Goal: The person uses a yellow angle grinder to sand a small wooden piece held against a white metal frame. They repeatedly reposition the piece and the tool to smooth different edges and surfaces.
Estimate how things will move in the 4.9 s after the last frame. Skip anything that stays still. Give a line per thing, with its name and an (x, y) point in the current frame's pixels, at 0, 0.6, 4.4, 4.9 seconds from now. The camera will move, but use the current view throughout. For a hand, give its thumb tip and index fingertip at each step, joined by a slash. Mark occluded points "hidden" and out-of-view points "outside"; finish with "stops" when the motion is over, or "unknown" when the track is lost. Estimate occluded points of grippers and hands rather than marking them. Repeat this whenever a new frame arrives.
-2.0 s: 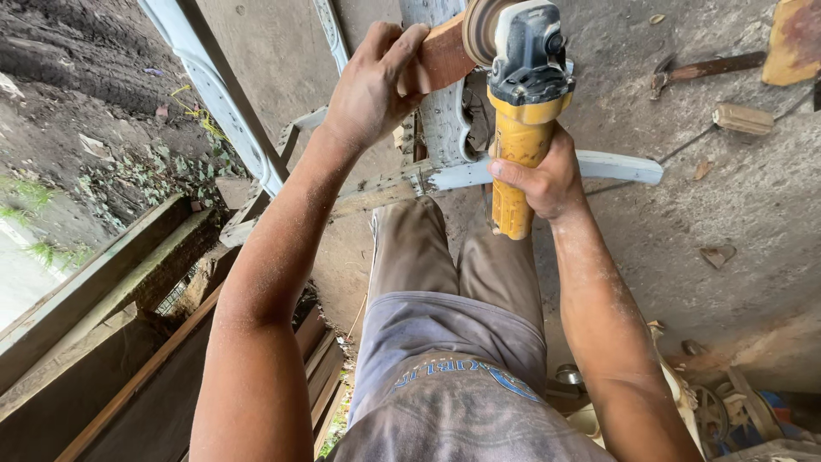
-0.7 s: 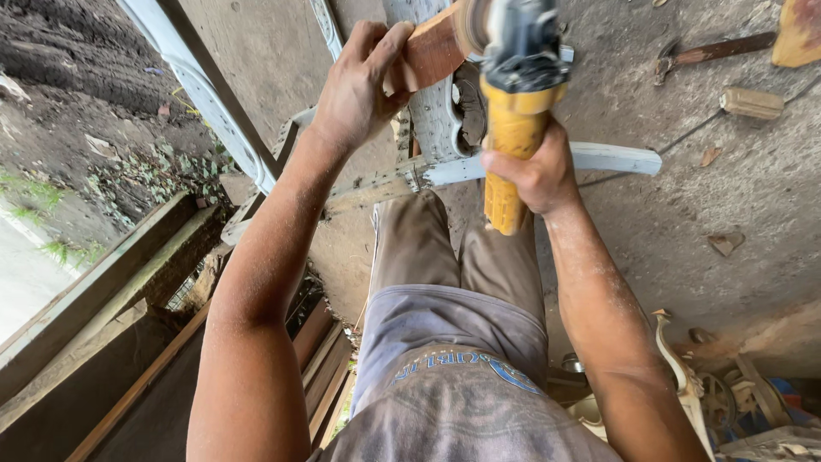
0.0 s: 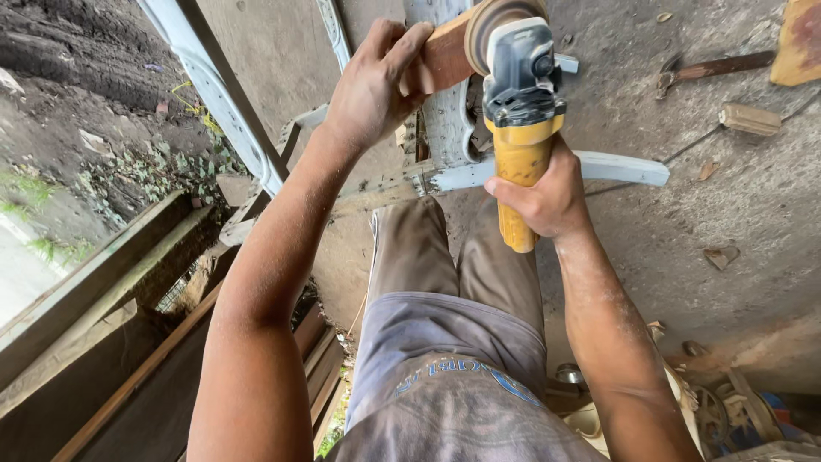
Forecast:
yellow angle grinder: (522, 131) (526, 121) (509, 151) (551, 147)
left hand: (419, 85)/(427, 14) (420, 86)/(429, 13) (443, 80)/(434, 47) unknown
right hand: (496, 176)/(508, 123) (487, 167)/(497, 135) (479, 189)/(499, 145) (513, 192)/(521, 153)

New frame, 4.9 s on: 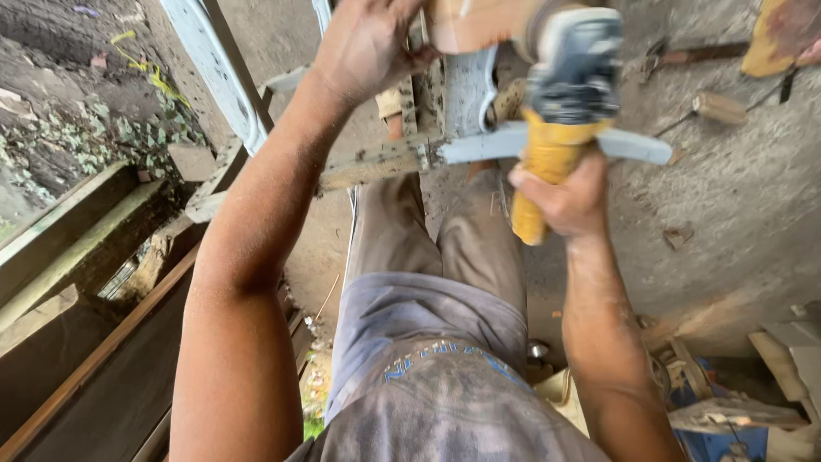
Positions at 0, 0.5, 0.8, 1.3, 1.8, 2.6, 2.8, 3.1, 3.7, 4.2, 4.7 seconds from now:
yellow angle grinder: (562, 128) (597, 95) (581, 108) (564, 98) (559, 90) (546, 102) (539, 94) (562, 84) (543, 100) (511, 114) (572, 86)
curved wooden piece: (468, 18) (474, 14) (490, 10) (471, 25) (464, 22) (451, 29) (447, 24) (463, 19) (462, 20) (441, 28) (467, 15)
right hand: (519, 175)/(528, 133) (555, 150)/(562, 117) (541, 158)/(548, 125) (528, 146)/(534, 114) (529, 142)/(534, 110) (526, 160)/(526, 129) (513, 151)/(512, 119) (526, 138)/(531, 110) (507, 148)/(516, 119) (492, 164)/(508, 120) (545, 141)/(534, 114)

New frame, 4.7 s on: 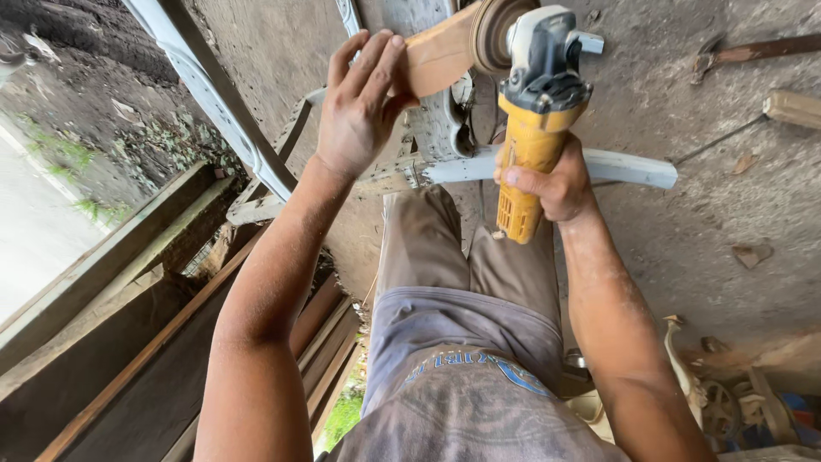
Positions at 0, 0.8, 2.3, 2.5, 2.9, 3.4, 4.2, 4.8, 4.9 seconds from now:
yellow angle grinder: (538, 121) (536, 132) (551, 97) (543, 107) (525, 115) (523, 113) (521, 110) (556, 113) (522, 123)
curved wooden piece: (439, 56) (432, 53) (440, 55) (441, 49) (437, 53) (431, 36) (434, 45) (429, 53) (418, 38)
left hand: (415, 106)/(397, 38) (413, 105)/(393, 39) (416, 103)/(399, 36) (415, 100)/(397, 33) (413, 98)/(396, 28) (413, 84)/(376, 8) (415, 91)/(400, 20) (405, 96)/(384, 25) (407, 95)/(370, 22)
right hand: (512, 174)/(505, 147) (519, 189)/(504, 169) (534, 148)/(518, 116) (512, 162)/(513, 133) (493, 164)/(500, 136) (492, 171)/(499, 133) (490, 162)/(495, 128) (529, 164)/(520, 126) (497, 181)/(499, 136)

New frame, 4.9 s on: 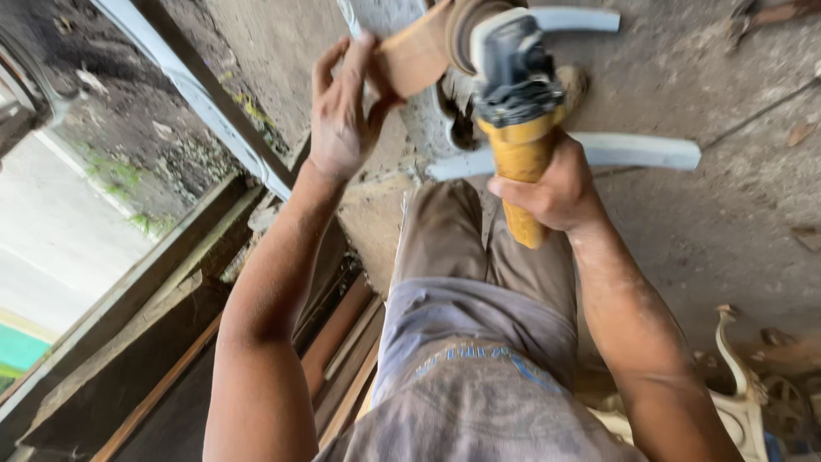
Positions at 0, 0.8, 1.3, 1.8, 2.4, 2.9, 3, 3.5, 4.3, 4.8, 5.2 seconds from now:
yellow angle grinder: (518, 128) (544, 103) (522, 105) (518, 109) (494, 116) (497, 112) (505, 110) (521, 109) (526, 101) (538, 102) (539, 103)
right hand: (497, 187)/(497, 143) (523, 161)/(509, 136) (496, 163)/(494, 136) (495, 167)/(495, 134) (477, 184)/(481, 157) (474, 168)/(482, 133) (482, 162)/(485, 134) (512, 171)/(496, 131) (522, 150)/(500, 116) (535, 145)/(508, 117) (538, 148)/(510, 122)

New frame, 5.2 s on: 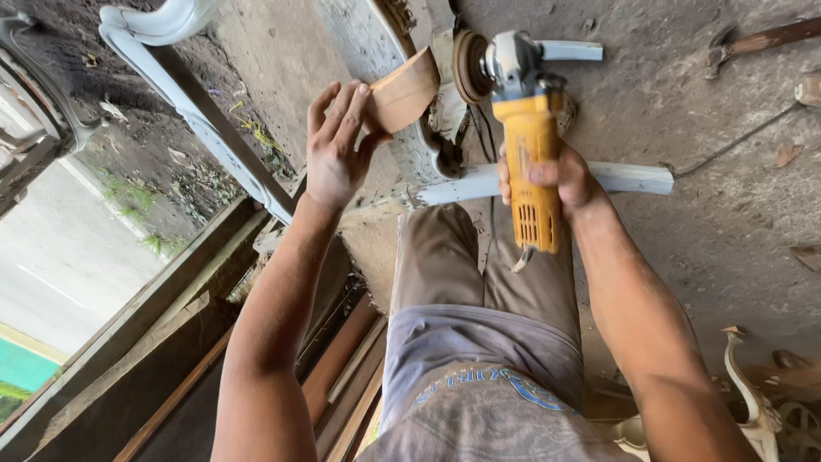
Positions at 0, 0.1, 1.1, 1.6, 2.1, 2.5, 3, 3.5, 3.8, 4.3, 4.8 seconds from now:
yellow angle grinder: (527, 131) (530, 135) (492, 145) (480, 141) (538, 111) (504, 139) (548, 105) (497, 122) (516, 115) (605, 125) (603, 161)
curved wooden piece: (402, 94) (405, 90) (406, 78) (401, 78) (426, 61) (424, 66) (428, 65) (417, 65) (423, 65) (427, 63) (424, 69)
left hand: (393, 130)/(365, 77) (390, 128)/(365, 77) (403, 105)/(365, 38) (403, 110)/(375, 42) (405, 106)/(378, 37) (404, 101)/(390, 43) (401, 110)/(385, 47) (403, 105)/(388, 41) (405, 109)/(385, 45) (412, 111)/(385, 51) (532, 282)/(532, 264)
right hand: (527, 174)/(501, 148) (524, 186)/(504, 153) (468, 193)/(471, 162) (459, 187)/(473, 141) (509, 164)/(507, 134) (478, 180)/(486, 145) (536, 152)/(518, 123) (476, 174)/(485, 132) (495, 168)/(501, 130) (585, 173)/(575, 142) (591, 195)/(566, 158)

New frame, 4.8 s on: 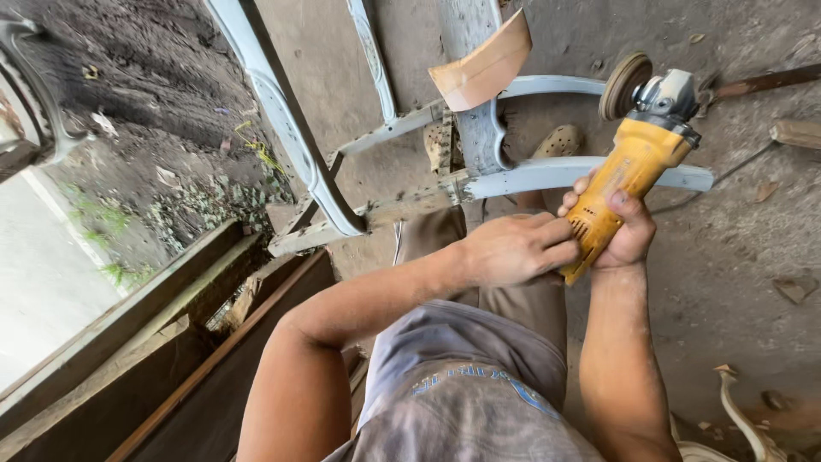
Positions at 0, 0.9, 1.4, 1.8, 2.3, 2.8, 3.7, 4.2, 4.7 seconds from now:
yellow angle grinder: (636, 162) (650, 215) (644, 202) (620, 189) (616, 193) (609, 195) (649, 206) (672, 164) (756, 165)
curved wooden piece: (484, 68) (455, 89) outside outside outside outside outside outside outside
white chair frame: (477, 128) (477, 128) (477, 128) (477, 128) (518, 70) (520, 73) (439, 51) (345, 85) outside
left hand: (558, 271)/(562, 251) (443, 69)/(493, 50) outside outside (418, 15)/outside (437, 10)/outside (407, 6)/outside (339, 33)/outside (388, 128)/(389, 127)
right hand: (622, 193)/(598, 164) (634, 238)/(624, 213) (629, 222)/(620, 201) (603, 215)/(591, 192) (598, 218)/(590, 196) (596, 217)/(586, 190) (638, 223)/(628, 197) (665, 174)/(645, 155) (759, 151)/(715, 138)

